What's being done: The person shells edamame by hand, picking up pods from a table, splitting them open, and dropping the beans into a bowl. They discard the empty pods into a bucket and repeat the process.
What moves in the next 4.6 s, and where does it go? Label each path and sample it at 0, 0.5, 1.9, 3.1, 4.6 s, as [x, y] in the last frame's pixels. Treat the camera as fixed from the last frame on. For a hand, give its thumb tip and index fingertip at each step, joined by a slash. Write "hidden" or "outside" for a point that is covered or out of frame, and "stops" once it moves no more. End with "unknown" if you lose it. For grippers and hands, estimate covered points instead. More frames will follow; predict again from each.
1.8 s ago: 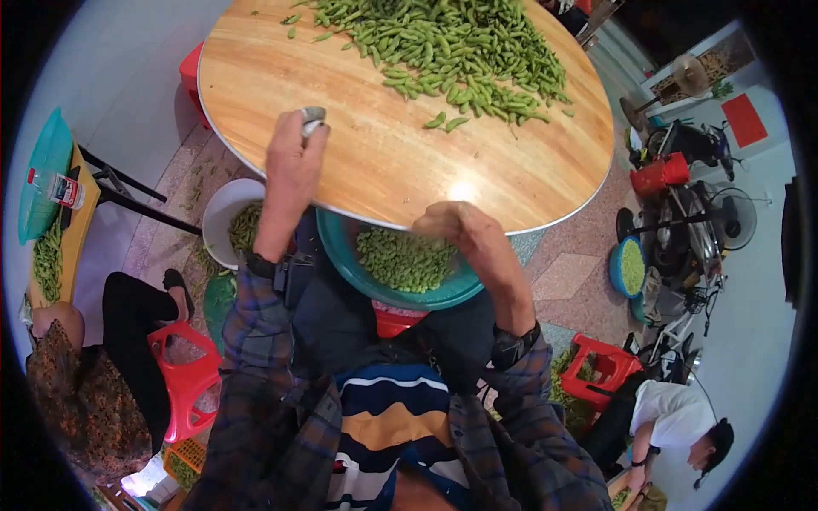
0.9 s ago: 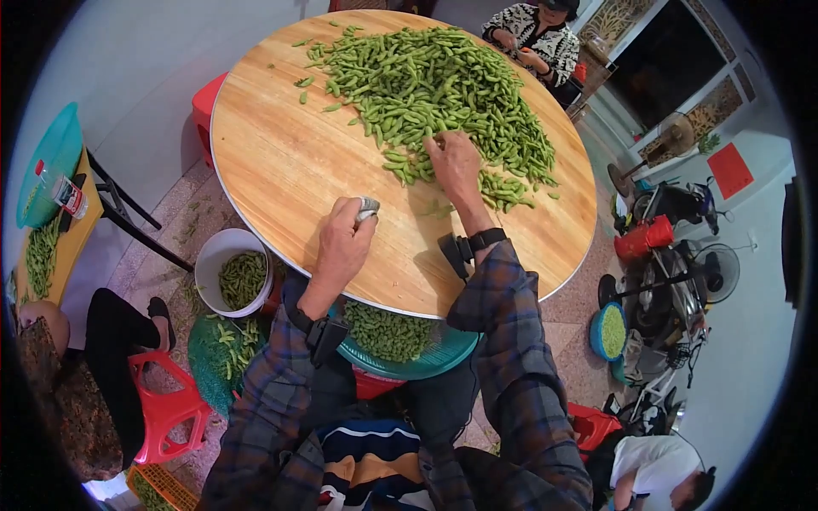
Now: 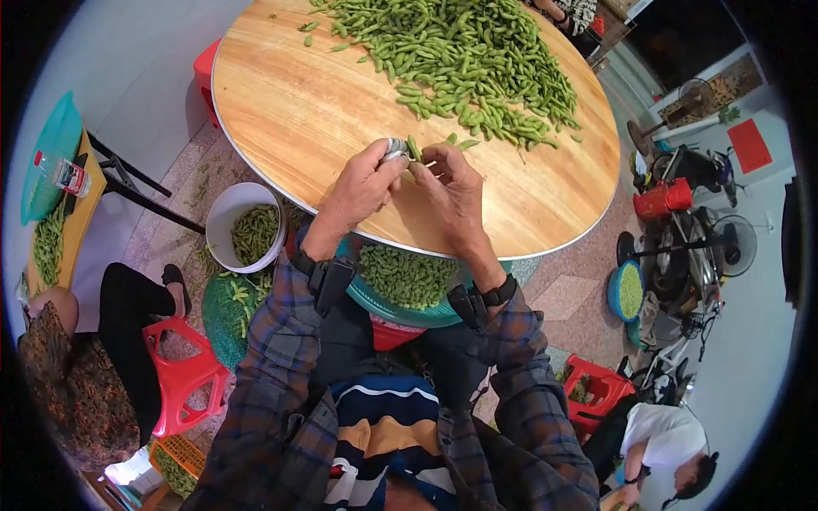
green edamame pod: [414, 148] [416, 151] [414, 155] [413, 161] [419, 168]
right hand: [416, 169]/[424, 159] [419, 173]/[424, 155] [419, 175]/[426, 161] [422, 172]/[412, 171] [423, 173]/[416, 163]

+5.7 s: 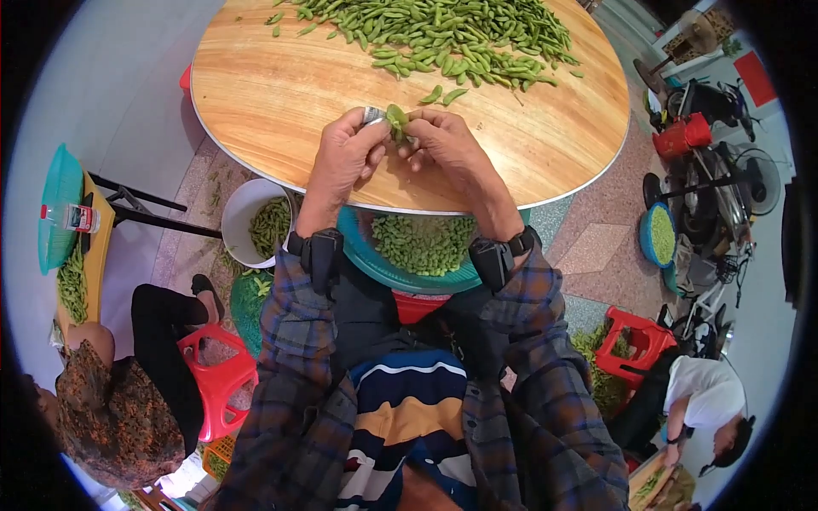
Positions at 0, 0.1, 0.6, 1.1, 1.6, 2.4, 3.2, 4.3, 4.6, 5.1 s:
green edamame pod: [397, 120] [395, 119] [394, 119] [391, 119] [389, 119] [376, 115] [240, 195] hidden hidden hidden
left hand: [387, 122]/[385, 133] [385, 123]/[384, 134] [383, 118]/[384, 128] [381, 119]/[382, 129] [380, 120]/[381, 130] [364, 114]/[367, 122] [232, 201]/[233, 196] [249, 176]/[255, 173] [294, 147]/[301, 139] [343, 117]/[345, 123]
right hand: [407, 123]/[398, 133] [403, 122]/[397, 132] [403, 120]/[403, 136] [399, 117]/[393, 137] [398, 119]/[395, 139] [433, 139]/[414, 150] [441, 206]/[414, 199] [407, 70]/[408, 55] [429, 82]/[426, 74] [393, 59]/[391, 54]

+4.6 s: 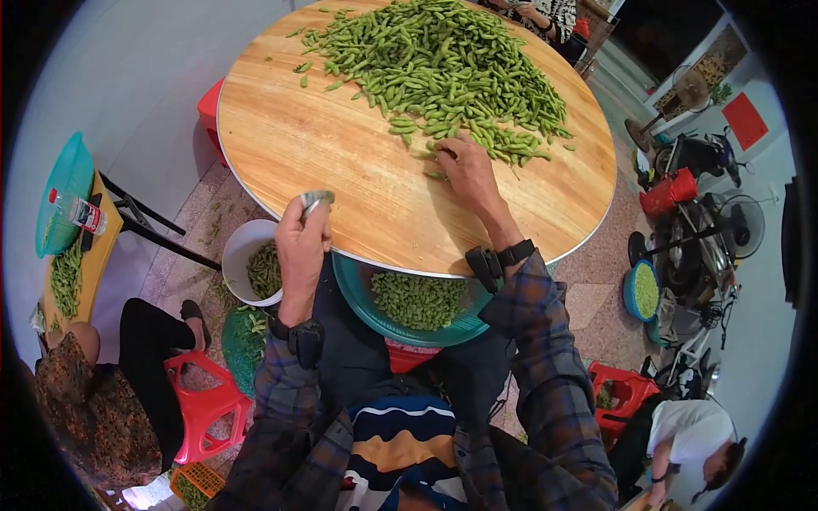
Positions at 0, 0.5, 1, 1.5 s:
green edamame pod: hidden hidden [413, 133] [405, 189]
left hand: [322, 204]/[329, 197] [366, 182]/[366, 188] [366, 183]/[368, 186] [396, 204]/[400, 207]
right hand: [441, 156]/[439, 149] [413, 132]/[411, 127] [419, 137]/[420, 136] [416, 208]/[412, 188]

